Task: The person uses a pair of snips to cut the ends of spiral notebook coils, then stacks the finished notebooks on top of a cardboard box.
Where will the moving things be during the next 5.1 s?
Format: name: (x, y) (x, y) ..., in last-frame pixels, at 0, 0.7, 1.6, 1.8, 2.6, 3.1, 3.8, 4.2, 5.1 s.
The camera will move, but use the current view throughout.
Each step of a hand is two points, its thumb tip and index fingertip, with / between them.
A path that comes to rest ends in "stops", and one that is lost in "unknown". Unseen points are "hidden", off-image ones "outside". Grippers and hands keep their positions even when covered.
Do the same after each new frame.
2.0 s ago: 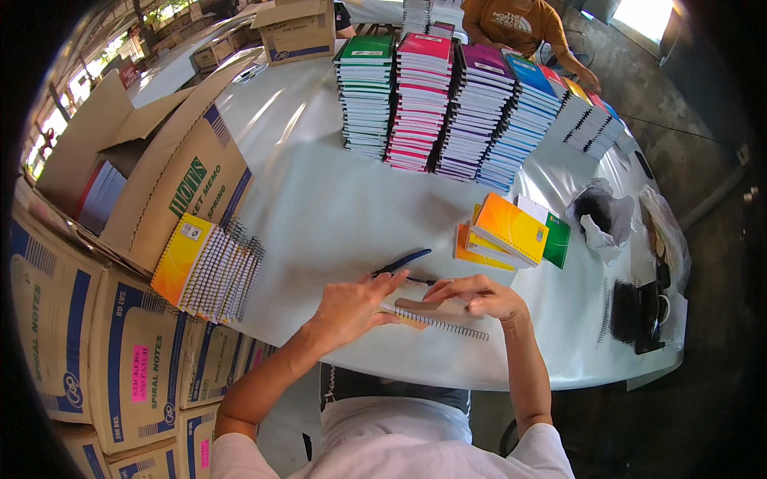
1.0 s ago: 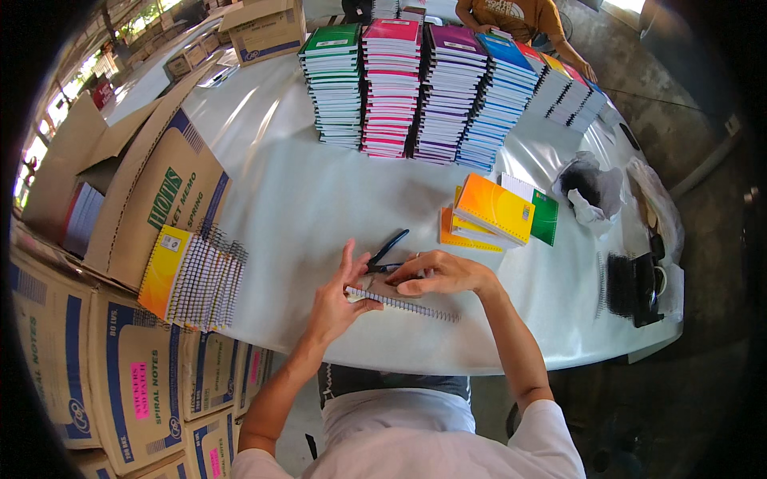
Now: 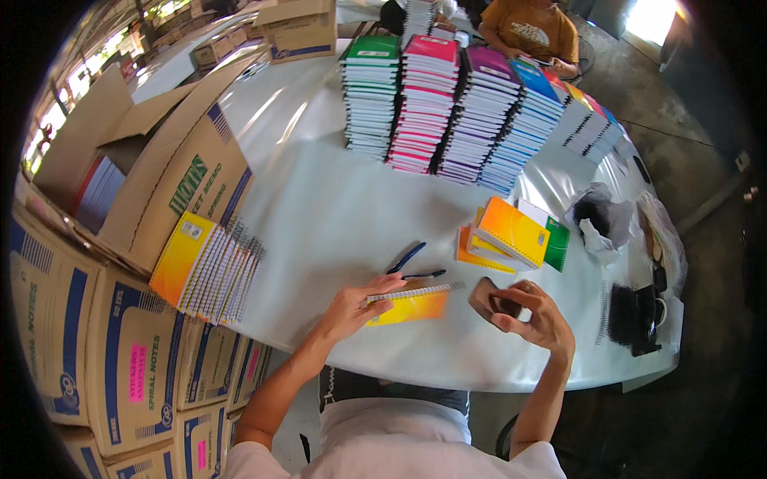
blue-handled snips: (404, 267) (402, 273) (380, 301) (373, 308) (417, 287) stops
brown curved pad: (493, 301) (519, 310) stops
yellow-orange notebook: (407, 307) (361, 267) (370, 260) (369, 258) (182, 253) (179, 259) stops
yellow-orange notebook: (514, 230) (514, 230) (514, 230) (514, 230) (514, 230) (525, 234) (409, 316) (388, 312) (416, 323)
left hand: (393, 306)/(396, 277) (356, 295)/(351, 259) (360, 288)/(360, 249) (358, 288)/(356, 249) (199, 306)/(175, 248) (369, 298)/(353, 240) (407, 317)/(407, 260) (426, 321)/(430, 287) (412, 332)/(428, 295)
right hand: (491, 321)/(494, 299) (406, 285)/(406, 258) (384, 317)/(385, 291) (383, 319)/(381, 308) (546, 239)/(564, 239) (547, 247)/(549, 249) (425, 320)/(424, 311) (566, 292)/(570, 283) (438, 329)/(434, 305)

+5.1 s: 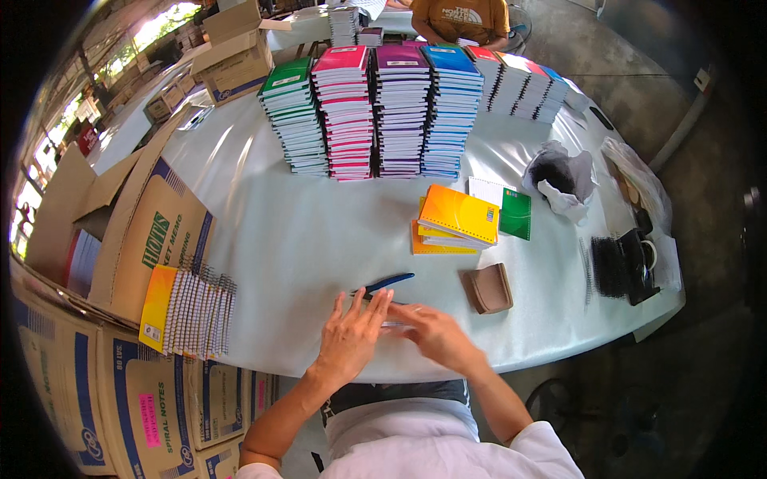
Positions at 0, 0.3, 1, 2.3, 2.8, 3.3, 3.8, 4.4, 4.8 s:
brown curved pad: (489, 289) (489, 289) (489, 289) (493, 288) (413, 319) (398, 316) (373, 306) (361, 311) (350, 309)
yellow-orange notebook: (381, 323) (383, 337) (382, 332) (359, 340) (368, 333) (356, 326) (345, 322) (351, 324) (343, 320)
black spiral coil: hidden hidden hidden (426, 356) (431, 340) (417, 328) (401, 328) (382, 324) (386, 322)
left hand: (384, 333)/(389, 294) (375, 343)/(386, 312) (373, 333)/(380, 298) (401, 364)/(417, 319) (386, 346)/(381, 283) (383, 338)/(371, 274) (366, 332)/(345, 268) (359, 328)/(315, 270) (357, 325)/(307, 271)
right hand: (411, 325)/(400, 302) (586, 255)/(596, 253) (560, 268)/(558, 257) (507, 306)/(496, 288) (429, 326)/(414, 318) (426, 314)/(408, 312) (403, 314)/(391, 311) (389, 308)/(376, 306) (369, 309)/(361, 305)

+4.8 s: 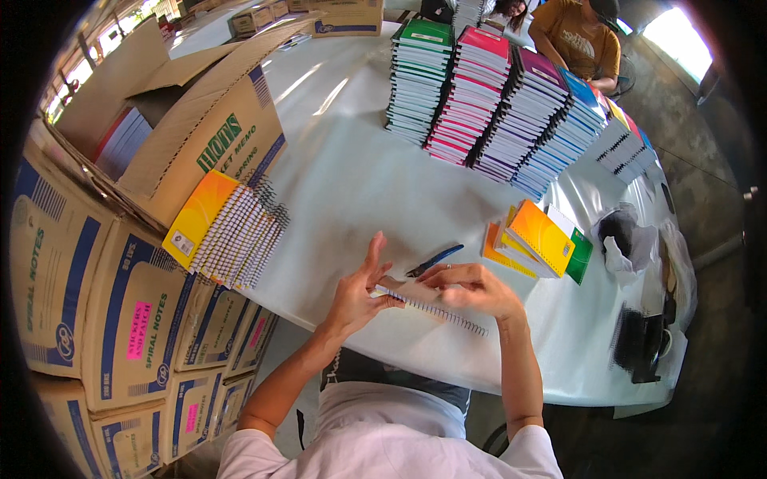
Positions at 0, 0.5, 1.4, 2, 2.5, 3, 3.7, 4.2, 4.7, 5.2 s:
blue-handled snips: (431, 262) (431, 262) (422, 289) (405, 291) (438, 266) stops
brown curved pad: (413, 289) (446, 279) (537, 316) stops
yellow-orange notebook: (401, 297) (415, 297) (389, 251) (392, 249) (267, 193) (285, 247) (200, 216) stops
yellow-orange notebook: (541, 237) (541, 237) (541, 237) (541, 237) (541, 237) (541, 237) (541, 237) (534, 231) (453, 267) (414, 309)
black spiral coil: (436, 311) (420, 294) (401, 255) (406, 248) (278, 199) hidden hidden hidden hidden hidden
left hand: (406, 304)/(375, 231) (403, 302)/(400, 251) (383, 285)/(379, 251) (382, 285)/(386, 245) (257, 245)/(245, 193) (222, 249)/(221, 196) (190, 258)/(188, 240) (201, 265)/(197, 232) (434, 276)/(430, 246) (408, 317)/(427, 289)
right hand: (437, 296)/(422, 287) (462, 306)/(461, 282) (423, 301)/(424, 275) (408, 308)/(408, 282) (433, 274)/(433, 258) (303, 260)/(284, 216) (262, 257)/(242, 236) (561, 245)/(568, 256) (484, 295)/(486, 298) (616, 314)/(623, 317)

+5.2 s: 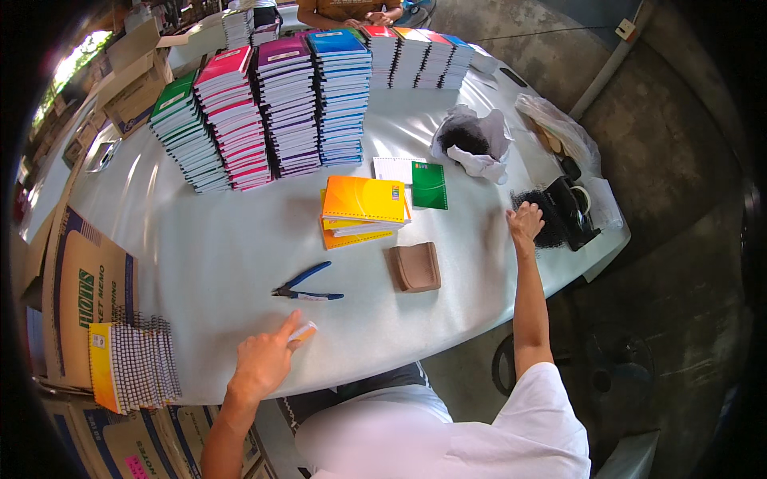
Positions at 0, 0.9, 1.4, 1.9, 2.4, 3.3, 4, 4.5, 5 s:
brown curved pad: (416, 267) (416, 267) (416, 267) (416, 267) (414, 266) (309, 318) (278, 321) (259, 317) (397, 269)
yellow-orange notebook: (300, 335) (298, 331) (297, 331) (298, 331) (284, 352) (283, 337) (277, 337) (276, 333) (286, 326)
black spiral coil: hidden hidden (322, 319) (325, 320) (367, 340) (333, 324) (306, 328) (291, 326) (290, 313)
left hand: (296, 346)/(295, 312) (307, 338)/(301, 304) (312, 336)/(297, 303) (308, 339)/(297, 304) (332, 363)/(327, 323) (301, 344)/(274, 280) (278, 340)/(224, 286) (272, 336)/(219, 291) (269, 338)/(265, 311)
right hand: (510, 206)/(518, 204) (352, 303)/(342, 294) (328, 319)/(315, 315) (333, 322)/(321, 314) (433, 292)/(405, 262) (332, 314)/(313, 315) (305, 309)/(296, 309) (279, 319)/(275, 311) (412, 290)/(408, 268)

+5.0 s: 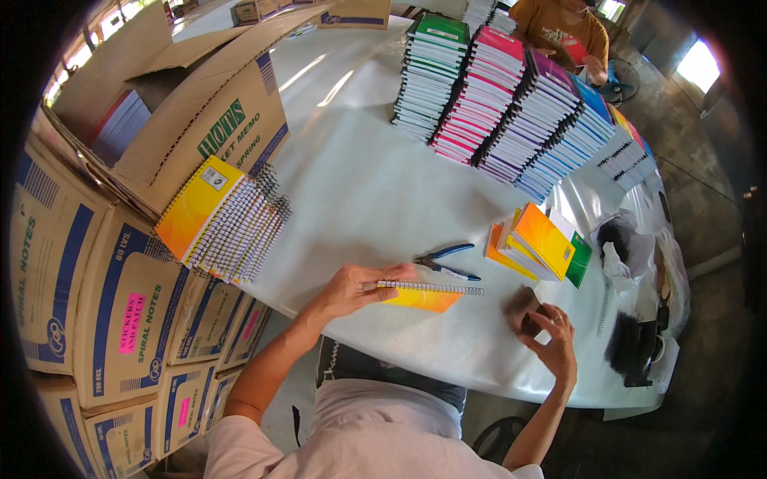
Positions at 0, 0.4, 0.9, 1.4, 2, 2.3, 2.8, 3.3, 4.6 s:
blue-handled snips: (442, 260) (442, 260) (439, 263) (400, 297) (435, 268) stops
yellow-orange notebook: (419, 296) (391, 297) (375, 256) (380, 251) (195, 195) (199, 199) (192, 204) stops
yellow-orange notebook: (543, 239) (543, 239) (543, 239) (543, 239) (543, 239) (543, 239) (552, 239) (444, 288) (416, 309)
black spiral coil: (431, 287) (397, 293) (388, 260) (397, 251) hidden hidden hidden hidden hidden
left hand: (394, 294)/(409, 270) (388, 306)/(404, 282) (371, 286)/(371, 252) (369, 290)/(381, 247) (199, 258)/(198, 202) (202, 268)/(186, 208) (403, 276)/(389, 216) (450, 291)/(456, 261) (431, 322)/(445, 289)
right hand: (523, 336)/(532, 317) (418, 306)/(416, 294) (440, 281)/(440, 253) (400, 316)/(400, 290) (439, 280)/(440, 259) (572, 247)/(583, 246) (571, 258)/(570, 261) (564, 296)/(565, 293) (455, 324)/(455, 313)

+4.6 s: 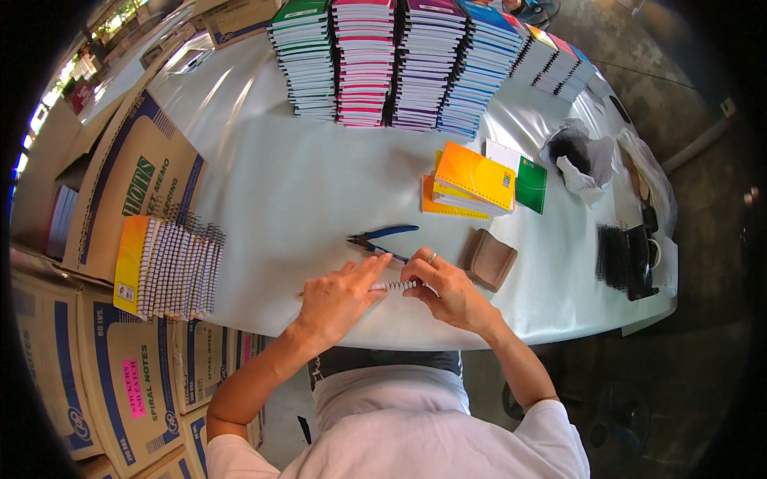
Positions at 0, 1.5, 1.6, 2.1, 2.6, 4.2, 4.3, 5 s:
blue-handled snips: (379, 241) (379, 241) (379, 241) (379, 241) (379, 241) (361, 258) (355, 269) (370, 243)
brown curved pad: (491, 260) (382, 284) (356, 277) (348, 271) (340, 268) (495, 265) stops
yellow-orange notebook: (366, 289) (342, 294) (341, 292) (329, 285) (344, 284) (308, 238) (309, 238) (182, 220)
black spiral coil: (404, 285) (395, 299) (391, 303) (385, 289) (371, 284) (312, 236) (312, 235) (189, 227)
left hand: (385, 297)/(388, 259) (360, 305)/(354, 235) (357, 304)/(350, 235) (347, 296)/(304, 224) (340, 289)/(293, 224) (315, 268)/(295, 234) (314, 268)/(294, 234) (192, 274)/(161, 225)
right hand: (407, 291)/(404, 280) (399, 286)/(378, 280) (390, 283)/(373, 278) (370, 271)/(357, 266) (362, 262)/(347, 264) (366, 278)/(349, 254) (359, 289)/(341, 265) (374, 257)/(363, 238)

